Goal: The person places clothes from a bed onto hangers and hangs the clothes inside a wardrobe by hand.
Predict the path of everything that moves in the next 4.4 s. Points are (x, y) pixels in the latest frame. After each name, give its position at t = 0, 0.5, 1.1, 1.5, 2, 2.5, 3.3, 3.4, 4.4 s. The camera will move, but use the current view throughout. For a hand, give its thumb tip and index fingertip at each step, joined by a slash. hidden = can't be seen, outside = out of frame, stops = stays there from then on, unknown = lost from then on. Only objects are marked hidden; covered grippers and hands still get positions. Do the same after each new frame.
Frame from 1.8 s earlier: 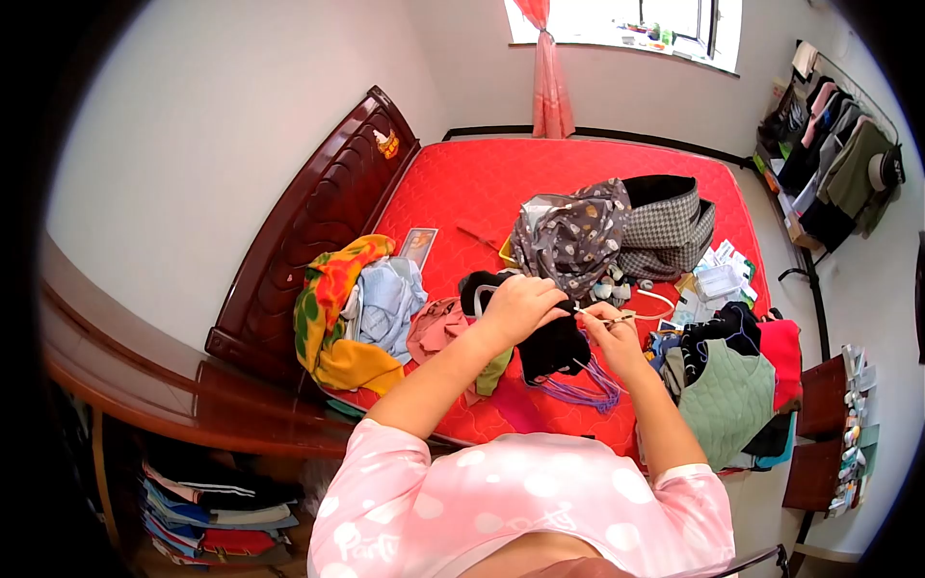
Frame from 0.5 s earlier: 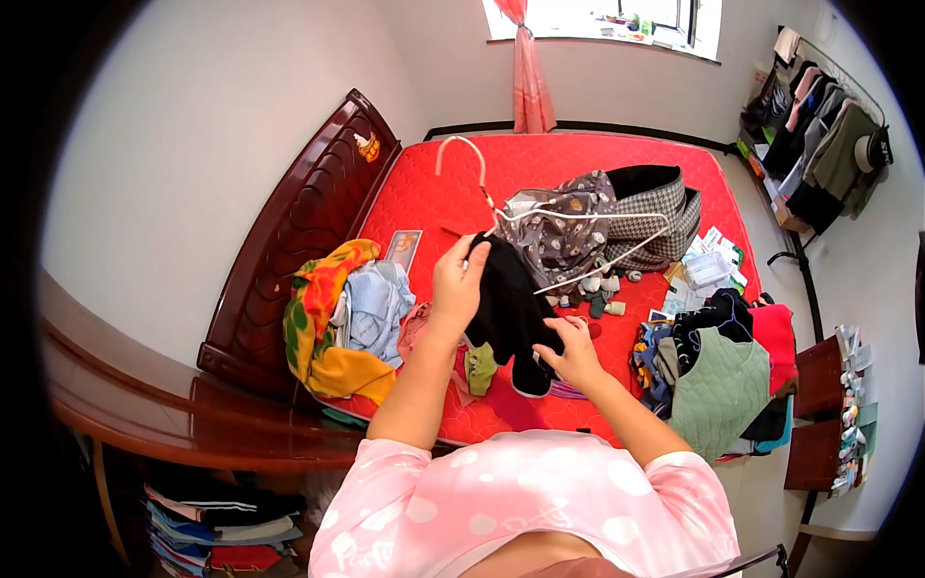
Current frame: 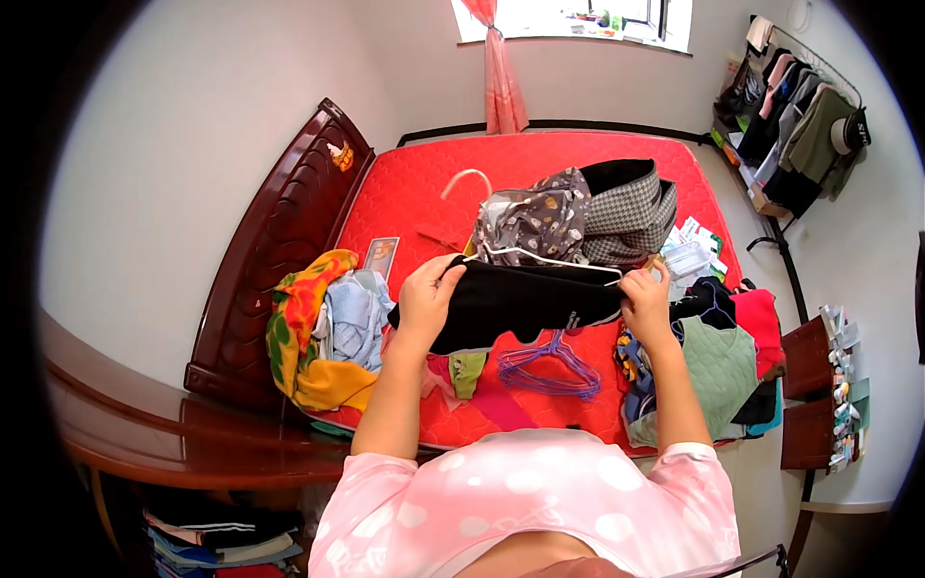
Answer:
black shorts with white trim: (523, 301) (521, 319) (538, 320) (572, 317) (572, 333) (637, 394) (719, 415) (719, 410) (701, 377)
white wire hanger: (506, 254) (502, 261) (528, 272) (579, 258) (581, 277) (665, 351) (761, 363) (756, 352) (726, 319)
left hand: (461, 268)/(458, 259) (458, 273)/(454, 263) (490, 286)/(487, 272) (491, 292)/(484, 286) (502, 325)/(495, 316) (567, 402)/(569, 392) (677, 420)/(681, 409) (680, 413)/(682, 404) (635, 389)/(632, 386)
right hand: (629, 295)/(625, 289) (617, 287)/(628, 254) (603, 303)/(613, 294) (654, 290)/(656, 284) (668, 308)/(673, 305) (721, 401)/(726, 404) (788, 399)/(791, 401) (785, 386)/(789, 388) (745, 353)/(756, 340)

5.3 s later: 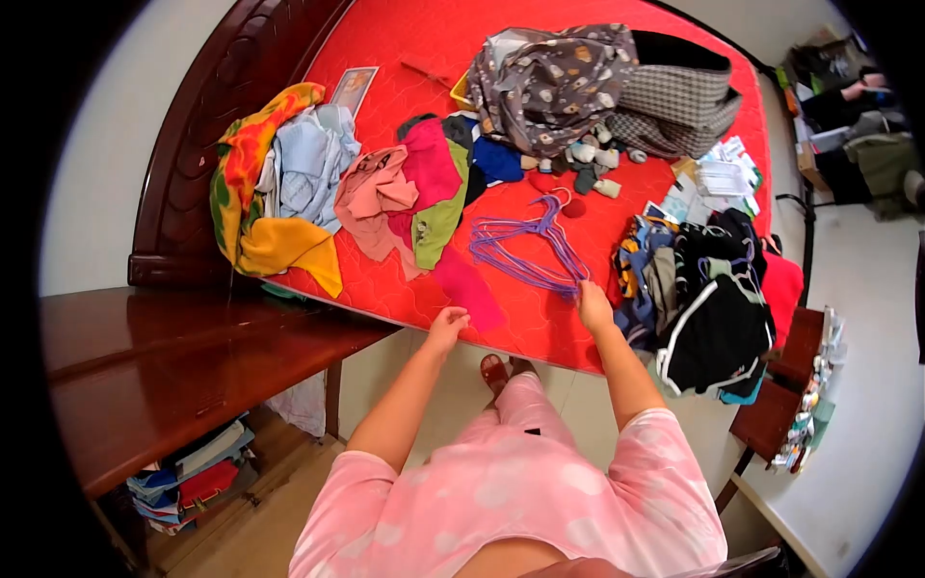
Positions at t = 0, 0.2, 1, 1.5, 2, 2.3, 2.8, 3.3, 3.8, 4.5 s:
pink lettered T-shirt: (376, 199) (376, 199) (376, 199) (376, 199) (376, 199) (374, 195) (366, 181) (382, 231) (470, 342) (536, 439)
purple hanger: (538, 246) (529, 244) (527, 236) (475, 240) (442, 224) (466, 235) (458, 221) (465, 240) (548, 291) (574, 372)
left hand: (467, 315)/(466, 311) (466, 308)/(462, 304) (463, 290)/(464, 285) (407, 240)/(404, 240) (421, 202)/(425, 206) (399, 197)/(394, 194) (423, 188)/(431, 181) (432, 270)/(417, 250) (422, 304)/(429, 290) (482, 443)/(500, 429)
right hand: (577, 295)/(581, 283) (572, 282)/(575, 269) (563, 251)/(555, 240) (534, 263)/(523, 249) (466, 216)/(461, 220) (484, 234)/(479, 238) (474, 203)/(471, 211) (460, 248)/(459, 246) (566, 323)/(552, 309) (567, 411)/(570, 407)

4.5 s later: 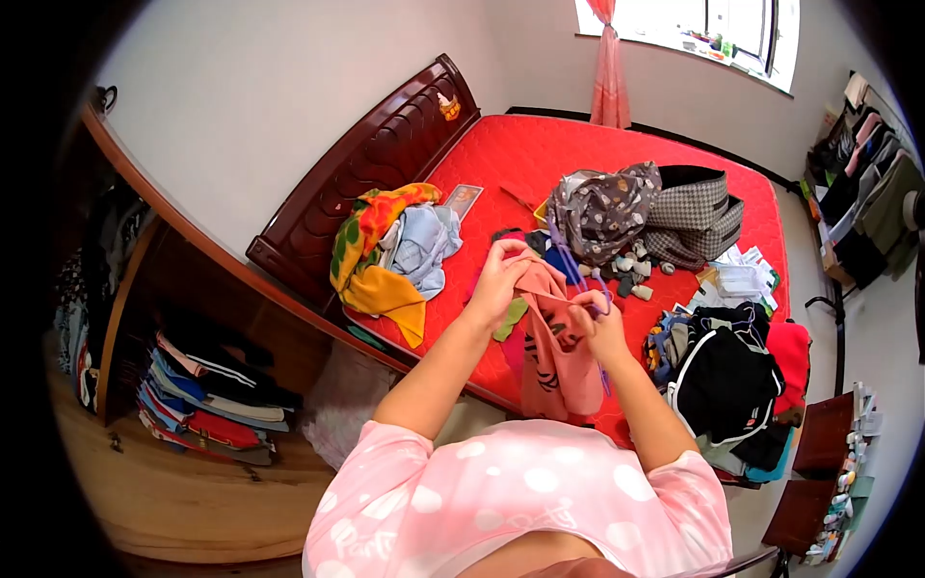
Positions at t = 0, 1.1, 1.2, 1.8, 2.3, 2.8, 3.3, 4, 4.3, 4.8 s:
pink lettered T-shirt: (556, 344) (481, 347) (472, 346) (464, 336) (458, 333) (495, 346) (493, 348) (475, 326) (482, 328) (473, 344)
purple hanger: (575, 275) (556, 285) (574, 290) (534, 313) (533, 325) (551, 321) (542, 286) (522, 276) (500, 287) (477, 270)
left hand: (528, 258)/(536, 252) (477, 272)/(492, 275) (475, 271)/(490, 272) (462, 261)/(477, 265) (502, 320)/(510, 308) (483, 288)/(476, 281) (500, 279)/(501, 276) (461, 254)/(460, 253) (437, 261)/(436, 260) (405, 256)/(408, 254)
right hand: (574, 307)/(576, 306) (576, 313)/(577, 289) (600, 326)/(598, 308) (564, 330)/(558, 321) (528, 318)/(526, 312) (550, 316)/(553, 314) (553, 289)/(558, 280) (537, 323)/(539, 312) (551, 304)/(557, 307) (595, 331)/(586, 308)

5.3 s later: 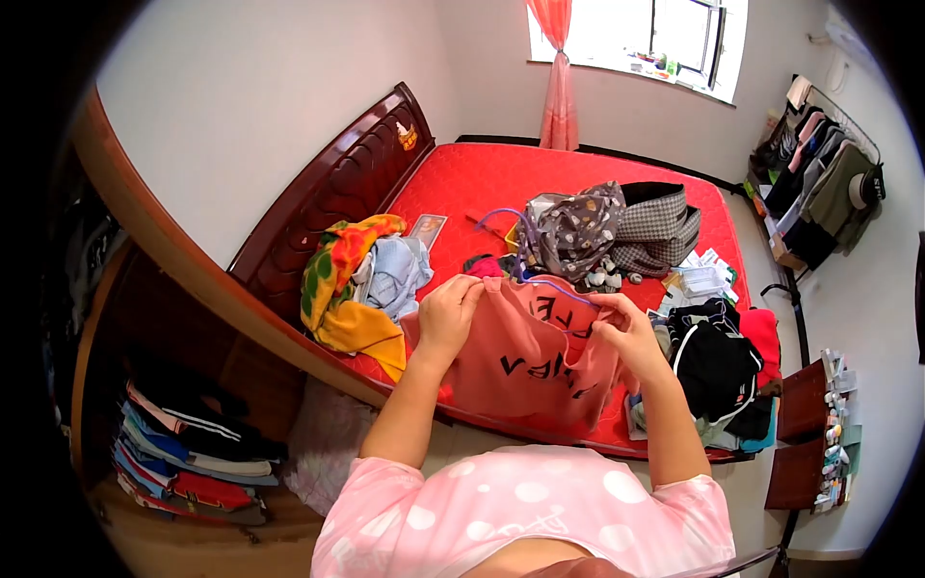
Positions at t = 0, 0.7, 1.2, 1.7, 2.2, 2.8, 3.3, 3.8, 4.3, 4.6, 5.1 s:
black shorts with white trim: (714, 370) (714, 370) (714, 370) (714, 370) (714, 370) (714, 370) (714, 370) (714, 370) (714, 370) (713, 357) (718, 391)
white wire hanger: hidden hidden hidden hidden hidden hidden (721, 322) (721, 322) (722, 312) (737, 305) (734, 335)
pink lettered T-shirt: (528, 358) (522, 342) (529, 355) (545, 366) (618, 428) (688, 423) (734, 389) (734, 363) (730, 361) (730, 379) (701, 468)
purple hanger: (538, 285) (548, 261) (544, 264) (568, 284) (672, 360) (719, 342) (725, 327) (712, 331) (705, 335) (705, 350) (668, 439)
green quilted vest: (705, 431) (705, 431) (705, 431) (705, 431) (705, 431) (705, 431) (705, 431) (705, 431) (705, 431) (768, 302) (794, 389)
purple hanger: hidden hidden hidden hidden hidden hidden (724, 314) (724, 314) (726, 307) (740, 299) (735, 322)
left hand: (482, 286)/(478, 284) (449, 285)/(448, 282) (457, 286)/(457, 283) (482, 296)/(482, 295) (595, 352)/(597, 347) (711, 345)/(713, 346) (722, 313)/(722, 321) (705, 316)/(706, 323) (699, 323)/(699, 330) (698, 338)/(698, 344) (663, 429)/(663, 432)
right hand: (603, 321)/(595, 299) (618, 288)/(622, 284) (619, 296)/(622, 290) (648, 331)/(654, 336) (721, 428)/(721, 442) (752, 397)/(753, 409) (764, 351)/(762, 357) (732, 324)/(733, 324) (729, 316)/(732, 316) (746, 308)/(748, 308) (746, 342)/(748, 343)

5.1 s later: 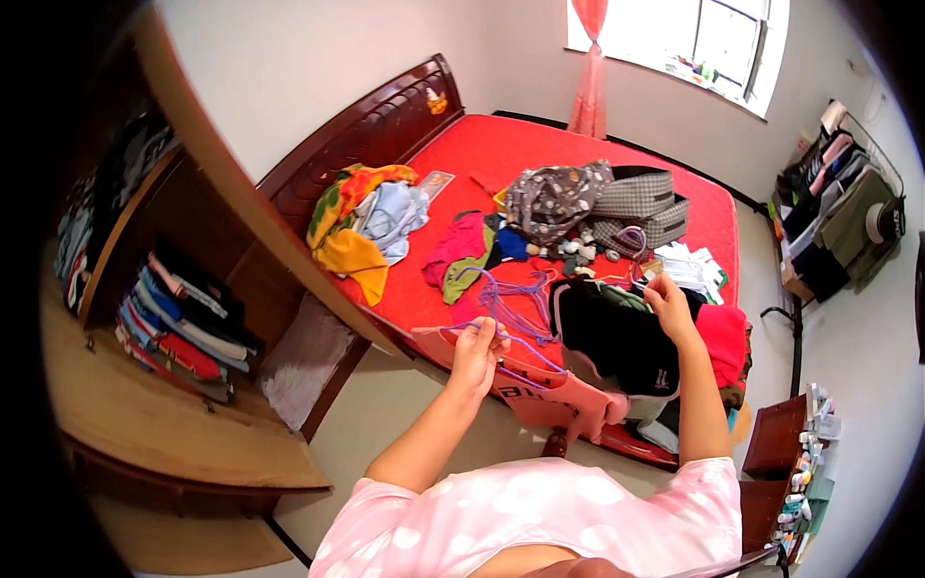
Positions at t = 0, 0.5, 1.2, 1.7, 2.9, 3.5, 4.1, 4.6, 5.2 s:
black shorts with white trim: (614, 341) (421, 403) (276, 393) (245, 349) (200, 276) (210, 269) (199, 274) (200, 286) (201, 278)
white wire hanger: (630, 277) (393, 360) (228, 352) (196, 289) (186, 231) (191, 230) (184, 234) (175, 249) (177, 242)
pink lettered T-shirt: (535, 387) (373, 484) (270, 465) (257, 395) (176, 292) (186, 283) (169, 293) stops
purple hanger: (494, 334) (313, 422) (210, 378) (198, 311) (154, 234) (149, 241) (142, 238) stops
green quilted vest: (624, 299) (469, 439) (316, 431) (252, 342) (211, 284) (220, 273) (205, 282) (200, 268) (206, 266)
purple hanger: (636, 266) (396, 350) (218, 350) (189, 285) (179, 229) (183, 227) (175, 231) (166, 247) (171, 238)
left hand: (487, 318)/(492, 326) (322, 389)/(332, 397) (228, 393)/(227, 385) (229, 346)/(221, 332) (164, 245)/(162, 238) (164, 252)/(161, 244) (185, 263)/(179, 260) (190, 272)/(185, 262) (194, 267)/(186, 256)
right hand: (647, 290)/(650, 293) (415, 383)/(422, 378) (234, 365)/(235, 359) (200, 301)/(201, 300) (185, 244)/(188, 243) (191, 240)/(192, 238) (182, 234)/(182, 239) (183, 249)/(186, 239) (195, 280)/(190, 253)

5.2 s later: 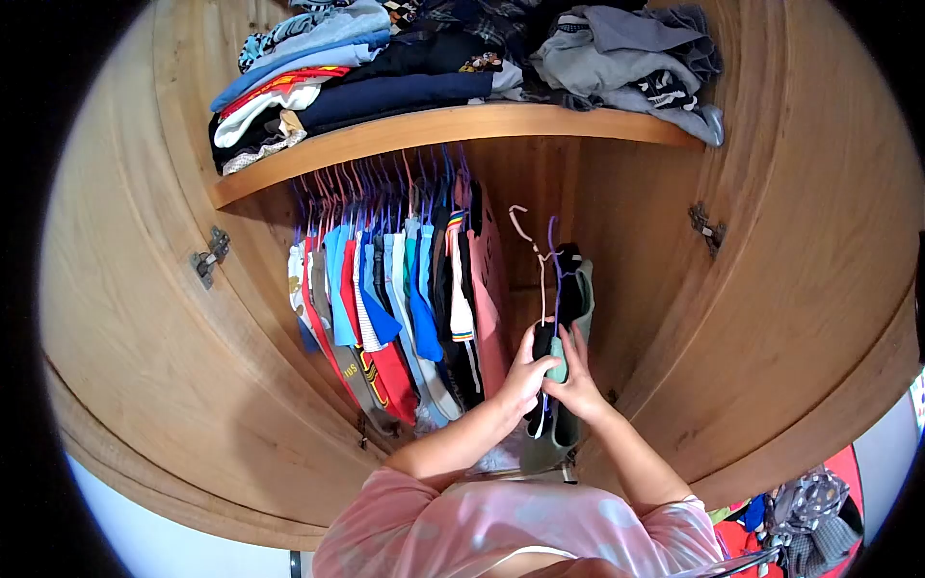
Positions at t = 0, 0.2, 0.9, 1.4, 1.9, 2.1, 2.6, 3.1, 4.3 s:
black shorts with white trim: (539, 368) (535, 367) (520, 295) (496, 289) (485, 280) (486, 270) (491, 282) stops
white wire hanger: (542, 267) (532, 270) (505, 193) (483, 194) (479, 194) (478, 192) (480, 189) (480, 189) hidden
green quilted vest: (564, 361) (558, 366) (558, 365) (547, 311) (516, 321) (515, 319) (526, 316) stops
purple hanger: (556, 272) (554, 275) (572, 239) (532, 180) (497, 183) (495, 184) (496, 185) hidden hidden
left hand: (558, 362)/(550, 320) (554, 365)/(547, 324) (530, 253)/(522, 227) (495, 236)/(486, 225) (483, 262)/(466, 237) (486, 276)/(472, 248) (493, 300)/(485, 272) (607, 396)/(614, 394) outside
right hand: (542, 384)/(564, 327) (544, 386)/(561, 329) (576, 308)/(576, 275) (541, 226)/(540, 204) (505, 242)/(515, 212) (510, 247)/(520, 223) (525, 248)/(547, 231) (620, 407)/(620, 392) outside

